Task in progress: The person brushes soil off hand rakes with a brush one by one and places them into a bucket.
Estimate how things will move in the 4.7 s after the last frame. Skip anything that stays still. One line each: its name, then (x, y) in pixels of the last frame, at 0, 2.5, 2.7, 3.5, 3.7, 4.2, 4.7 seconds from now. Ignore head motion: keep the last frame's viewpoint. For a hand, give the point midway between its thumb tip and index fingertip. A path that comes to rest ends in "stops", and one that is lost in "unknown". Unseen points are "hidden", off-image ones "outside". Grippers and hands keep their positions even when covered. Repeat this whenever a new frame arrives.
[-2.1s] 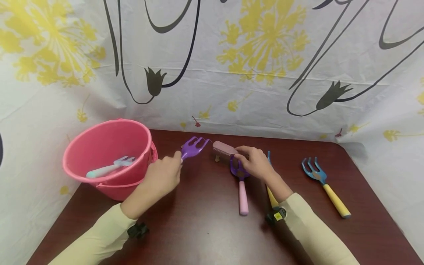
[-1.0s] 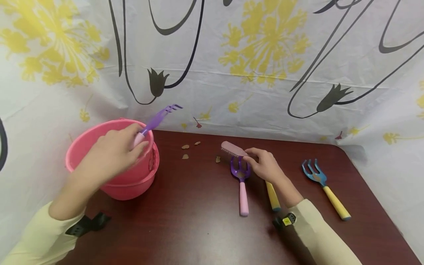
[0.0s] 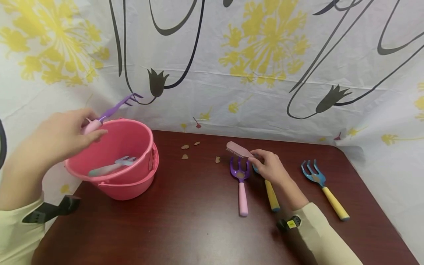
purple hand rake with pink handle: (103, 119) (122, 158) (124, 157) (125, 160) stops
pink brush: (242, 152) (249, 155) (249, 156) (254, 155) (256, 154) (261, 152) (268, 152)
left hand: (107, 131) (121, 162) (120, 163) (156, 137) (167, 140) (201, 166) (223, 176)
right hand: (253, 156) (260, 160) (260, 160) (265, 160) (267, 160) (273, 159) (277, 161)

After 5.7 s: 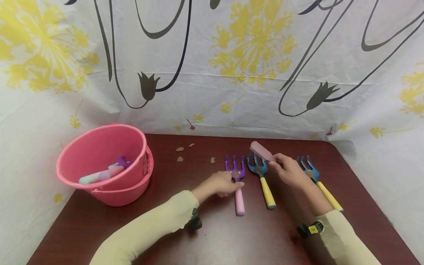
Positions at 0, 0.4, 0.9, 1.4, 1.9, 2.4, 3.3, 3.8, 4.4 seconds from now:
purple hand rake with pink handle: (238, 184) (238, 184) (237, 184) (236, 182) (235, 178) (228, 170) (195, 162) (194, 166) (196, 167)
pink brush: (266, 154) (266, 156) (264, 157) (264, 157) (263, 156) (262, 155) (244, 150) (225, 150) (211, 152)
left hand: (242, 186) (246, 184) (244, 186) (244, 185) (240, 183) (234, 177) (207, 167) stops
right hand: (274, 162) (274, 163) (272, 164) (272, 164) (272, 164) (271, 163) (253, 157) (235, 153) (222, 153)

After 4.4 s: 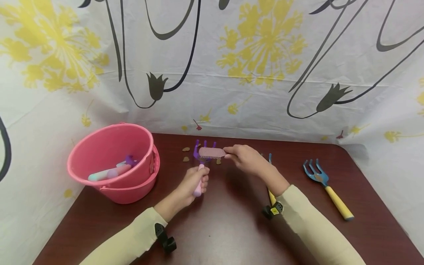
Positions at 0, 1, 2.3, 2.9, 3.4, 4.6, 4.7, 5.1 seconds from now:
pink brush: (217, 153) (217, 154) (217, 156) (219, 153) (215, 158) (226, 149) (228, 149) (234, 148)
right hand: (228, 154) (228, 156) (228, 159) (231, 157) (227, 159) (236, 151) (238, 151) (244, 152)

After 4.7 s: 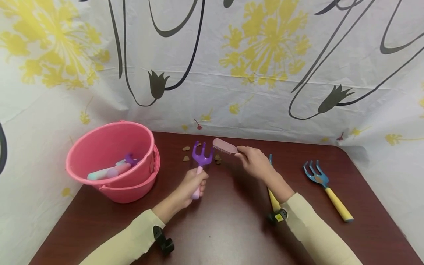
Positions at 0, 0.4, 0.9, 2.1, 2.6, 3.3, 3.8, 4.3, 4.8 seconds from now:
purple hand rake with pink handle: (200, 169) (199, 165) (196, 159) (194, 168) stops
pink brush: (229, 149) (235, 148) (244, 146) (223, 154) (214, 158) (215, 158) (218, 156) (218, 155) (224, 151)
left hand: (210, 176) (208, 173) (197, 167) (196, 173) stops
right hand: (239, 152) (245, 152) (253, 150) (234, 157) (225, 159) (226, 159) (228, 157) (229, 156) (235, 154)

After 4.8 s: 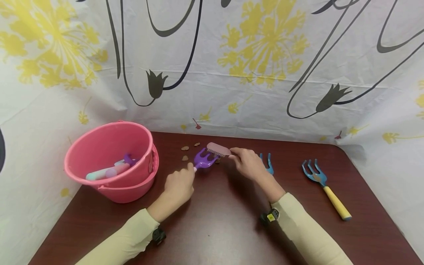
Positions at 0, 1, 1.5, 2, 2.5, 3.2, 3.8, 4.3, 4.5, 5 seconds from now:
purple hand rake with pink handle: (195, 169) (193, 165) (191, 159) (187, 152) (185, 150) (181, 145) (173, 141) (164, 136) (155, 133) (141, 128)
pink brush: (223, 151) (233, 152) (236, 154) (238, 155) (240, 156) (243, 156) (247, 156) (250, 157) (251, 157) (254, 157)
left hand: (195, 175) (193, 169) (191, 165) (188, 159) (184, 158) (181, 154) (173, 151) (164, 148) (157, 145) (144, 139)
right hand: (233, 153) (244, 154) (246, 157) (249, 157) (252, 159) (254, 160) (259, 160) (261, 162) (263, 162) (267, 162)

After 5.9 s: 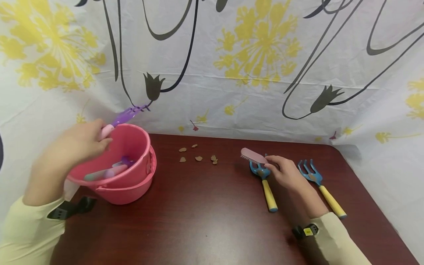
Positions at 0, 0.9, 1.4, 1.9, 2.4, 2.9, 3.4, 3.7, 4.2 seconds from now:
purple hand rake with pink handle: (111, 127) (102, 138) (103, 142) (107, 147) (110, 152) (113, 155) (116, 157) (119, 160) hidden
left hand: (111, 141) (96, 152) (95, 156) unknown

